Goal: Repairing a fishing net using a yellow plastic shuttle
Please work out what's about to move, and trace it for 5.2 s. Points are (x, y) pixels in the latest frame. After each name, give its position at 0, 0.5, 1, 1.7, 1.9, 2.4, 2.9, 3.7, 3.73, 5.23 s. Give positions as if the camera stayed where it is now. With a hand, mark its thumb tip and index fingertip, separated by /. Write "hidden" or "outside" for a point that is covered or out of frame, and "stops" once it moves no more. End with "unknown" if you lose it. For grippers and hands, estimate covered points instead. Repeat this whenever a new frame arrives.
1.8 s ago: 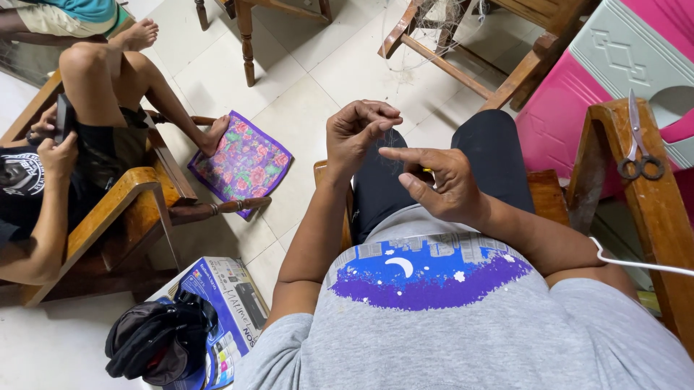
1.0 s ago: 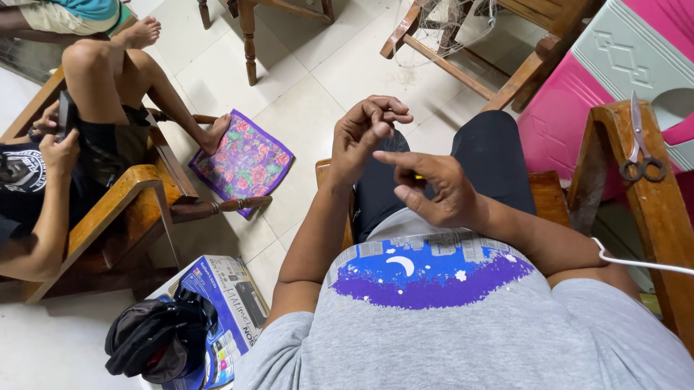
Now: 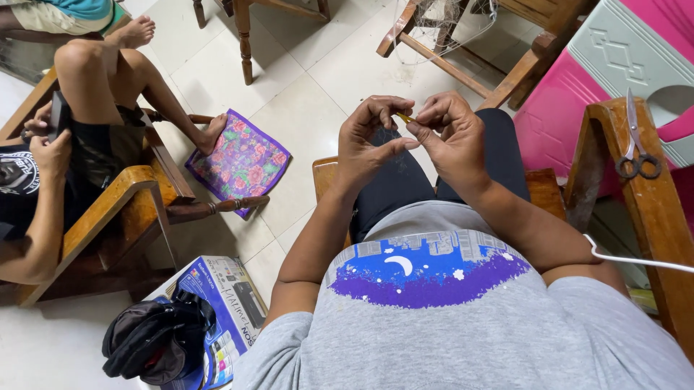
yellow plastic netting shuttle: (407, 118) (409, 119) (415, 107) (435, 108) (456, 99) (515, 73) (493, 83) hidden hidden (386, 88)
left hand: (418, 143)/(389, 130) (376, 107)/(389, 129) (382, 110)/(397, 133) (415, 120)/(406, 130) (396, 116)/(401, 118) (392, 115)/(378, 126) (394, 108)/(374, 119) (393, 118)/(374, 122) (390, 115)/(370, 121) (369, 102)/(351, 126)
right hand: (409, 120)/(421, 118) (412, 121)/(430, 128) (417, 113)/(423, 100) (445, 104)/(454, 97) (488, 98)/(496, 90) (568, 77)/(576, 68) (541, 84)/(550, 75) unknown

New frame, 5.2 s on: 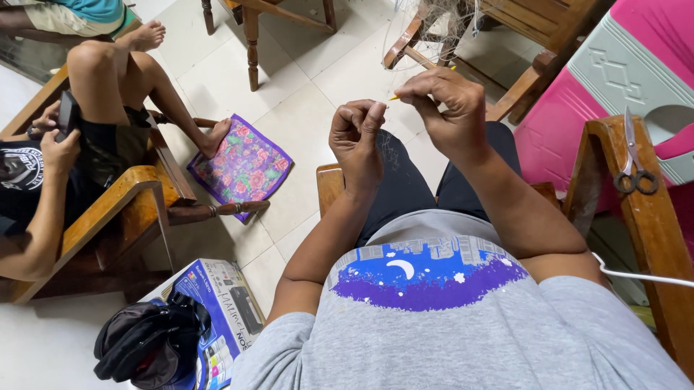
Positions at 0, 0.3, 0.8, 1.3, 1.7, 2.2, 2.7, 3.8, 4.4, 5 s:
yellow plastic netting shuttle: (397, 97) (391, 102) (392, 106) (471, 130) (446, 143) (457, 134) (440, 153) (476, 113) (476, 123) (478, 128)
translucent nylon fishing net: (447, 24) (446, 24) (449, 24) (442, 23) (444, 26) (445, 27) (446, 24) (464, 2) outside outside
left hand: (380, 110)/(361, 133) (382, 112)/(362, 133) (387, 113)/(369, 131) (375, 101)/(358, 126) (369, 106)/(360, 126) (395, 112)/(371, 125) (399, 110)/(373, 119) (384, 104)/(378, 101) (385, 113)/(380, 90) (363, 107)/(408, 47)
right hand: (399, 91)/(399, 93) (394, 95)/(395, 99) (388, 107)/(394, 99) (466, 136)/(470, 127) (412, 146)/(402, 135) (423, 129)/(415, 130) (414, 143)/(406, 148) (457, 106)/(446, 72) (455, 115)/(440, 81) (459, 125)/(444, 96)

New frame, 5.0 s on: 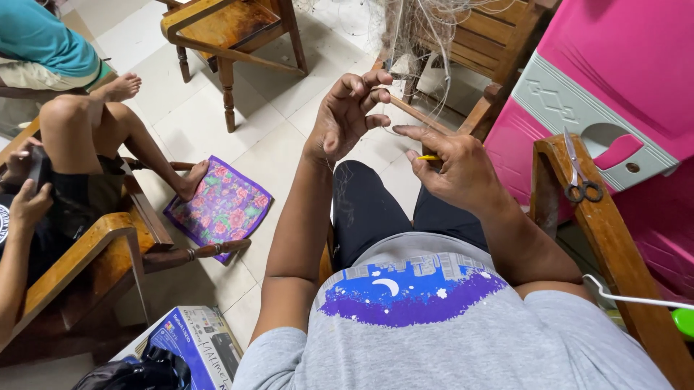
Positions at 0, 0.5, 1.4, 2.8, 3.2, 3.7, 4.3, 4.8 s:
yellow plastic netting shuttle: (429, 158) (451, 140) (446, 103) (423, 93) (478, 81) (473, 97) (416, 120) (414, 118)
left hand: (325, 147)/(360, 93) (339, 140)/(393, 79) (374, 146)/(409, 74) (410, 147)/(422, 76) (410, 148)/(419, 81) (415, 148)/(402, 116) stops
right hand: (413, 156)/(397, 132) (425, 144)/(411, 119) (453, 115)/(441, 86) (419, 93)/(419, 82) (472, 83)/(490, 75) (469, 99)/(483, 90) (423, 125)/(422, 118) (422, 125)/(420, 116)

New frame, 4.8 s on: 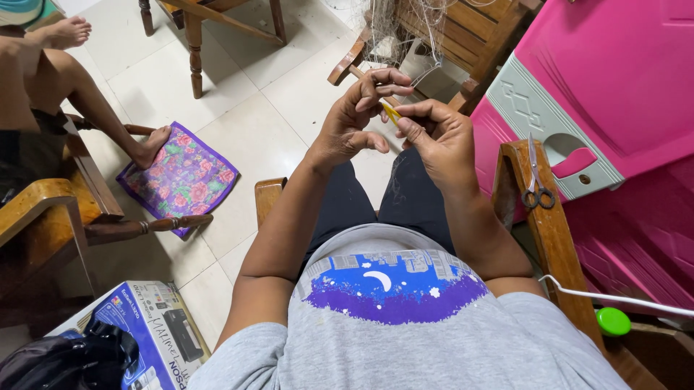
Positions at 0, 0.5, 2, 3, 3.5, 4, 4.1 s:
yellow plastic netting shuttle: (391, 112) (393, 108) (413, 114) (350, 178) (370, 178) (431, 70) (433, 61)
translucent nylon fishing net: (403, 28) (403, 28) (405, 28) (403, 20) (408, 23) (410, 8) (414, 3)
left hand: (385, 150)/(374, 110) (387, 153)/(372, 115) (372, 140)/(373, 76) (302, 118)/(359, 86) (299, 131)/(356, 95) (300, 121)/(360, 118) (303, 122)/(361, 115)
right hand: (398, 120)/(397, 110) (399, 114)/(403, 103) (382, 109)/(380, 107) (323, 157)/(320, 152) (339, 153)/(331, 147) (387, 59)/(382, 63) (392, 49)/(387, 52)

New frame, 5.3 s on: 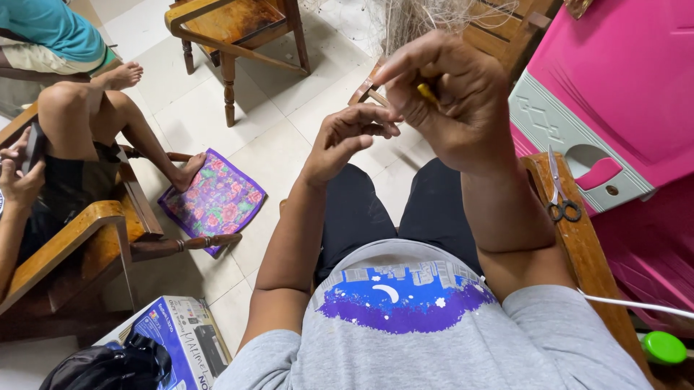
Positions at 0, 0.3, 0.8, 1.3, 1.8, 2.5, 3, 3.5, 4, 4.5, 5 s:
yellow plastic netting shuttle: (427, 93) (405, 108) (421, 86) (419, 102) (413, 103) (463, 131) (452, 115) (454, 154) (449, 136) (447, 130) (431, 136)
translucent nylon fishing net: (432, 19) (428, 29) (427, 24) (420, 22) (423, 27) (420, 34) (423, 35) (421, 38) (419, 37) (412, 37) (413, 35)
left hand: (370, 138)/(390, 117) (380, 130)/(384, 126) (379, 108)/(391, 121) (386, 98)/(399, 116) (388, 98)/(402, 116) (393, 100)/(409, 116) (388, 102)/(402, 123) (391, 104)/(404, 127) (399, 121)/(403, 129) (392, 135)/(396, 126) (366, 172)/(368, 120)
right hand: (387, 82)/(385, 77) (368, 115)/(361, 103) (430, 73)/(414, 85) (413, 99)/(415, 95) (408, 97)/(415, 92) (466, 142)/(492, 137) (438, 114)/(432, 99) (426, 145)/(421, 149) (418, 128)/(410, 133) (410, 124)/(396, 125) (394, 141)/(383, 110)

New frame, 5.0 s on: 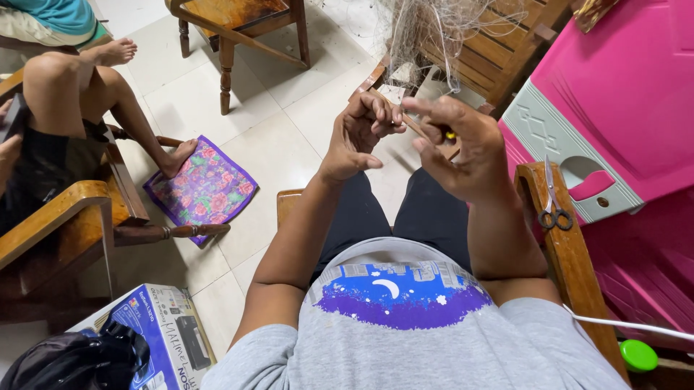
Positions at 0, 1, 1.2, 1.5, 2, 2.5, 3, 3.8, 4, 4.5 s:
yellow plastic netting shuttle: (450, 135) (406, 181) (407, 180) (418, 177) (421, 177) (395, 180) (387, 182) (385, 126) stops
left hand: (378, 168)/(382, 116) (342, 108)/(354, 124) (334, 110)/(349, 130) (338, 126)/(344, 136) (321, 111)/(323, 124) (326, 117)/(331, 144) (365, 130)/(326, 116) (354, 133)/(330, 114) (358, 137)/(335, 116) (325, 103)/(346, 112)
right hand: (412, 137)/(404, 105) (374, 193)/(347, 185) (374, 193)/(349, 184) (383, 185)/(364, 172) (389, 183)/(369, 170) (361, 190)/(336, 178) (361, 196)/(327, 182) (390, 134)/(393, 119) (387, 131)/(390, 121) (388, 127)/(397, 123)

